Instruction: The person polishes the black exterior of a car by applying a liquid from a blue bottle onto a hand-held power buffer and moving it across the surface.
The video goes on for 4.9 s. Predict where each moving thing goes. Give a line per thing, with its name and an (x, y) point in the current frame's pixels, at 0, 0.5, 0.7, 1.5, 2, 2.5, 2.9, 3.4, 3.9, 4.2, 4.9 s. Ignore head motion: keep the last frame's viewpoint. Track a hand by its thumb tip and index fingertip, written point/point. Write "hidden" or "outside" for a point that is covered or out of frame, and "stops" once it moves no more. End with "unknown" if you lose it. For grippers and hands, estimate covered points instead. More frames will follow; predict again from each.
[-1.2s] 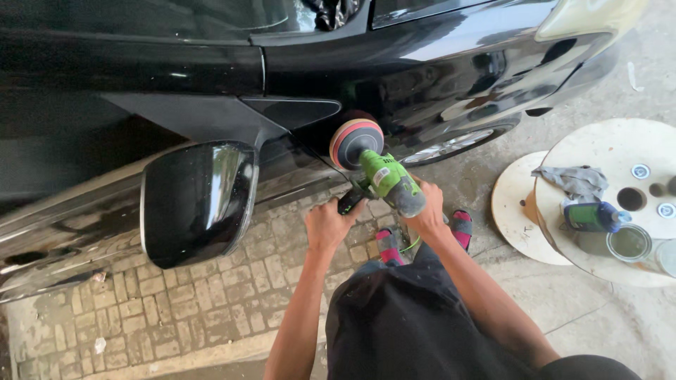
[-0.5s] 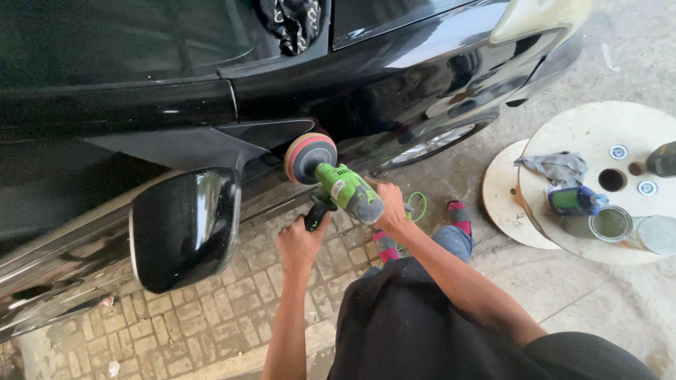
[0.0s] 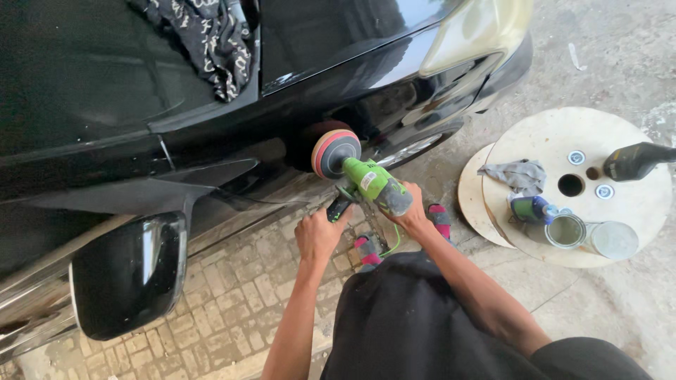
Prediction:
green power buffer with red pad: (364, 176) (420, 152) (436, 145) (469, 144) (427, 160) (379, 185) (348, 190) (395, 163) (295, 207) (288, 201) (424, 137)
left hand: (352, 209)/(329, 220) (408, 179)/(380, 190) (428, 168)/(398, 178) (464, 159)/(445, 163) (416, 182)/(388, 182) (367, 214)/(347, 219) (339, 222)/(319, 231) (381, 195)/(357, 203) (289, 241)/(270, 253) (286, 236)/(268, 251) (408, 169)/(379, 175)
right hand: (378, 201)/(384, 190) (422, 178)/(425, 168) (431, 173)/(437, 157) (454, 173)/(455, 176) (415, 178)/(423, 157) (380, 201)/(383, 188) (360, 203)/(357, 188) (398, 186)/(402, 180) (317, 228)/(316, 200) (315, 220)/(312, 195) (426, 163)/(429, 152)

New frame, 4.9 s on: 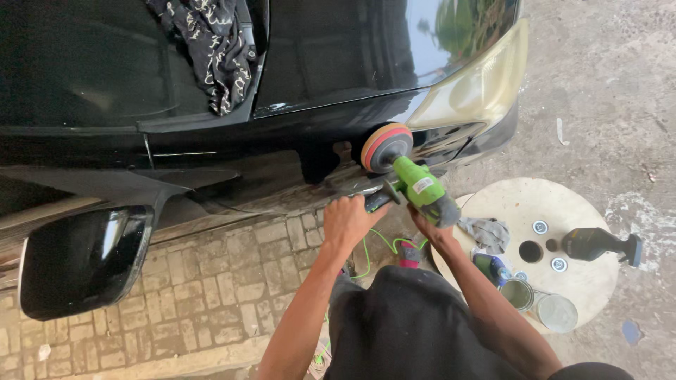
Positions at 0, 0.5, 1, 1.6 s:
green power buffer with red pad: (412, 177) (334, 180) (186, 199) (347, 155)
left hand: (390, 208)/(362, 207) (311, 216)/(287, 217) (188, 238)/(179, 249) (334, 191)/(313, 205)
right hand: (410, 201)/(415, 191) (344, 213)/(347, 200) (216, 227)/(219, 200) (364, 186)/(375, 176)

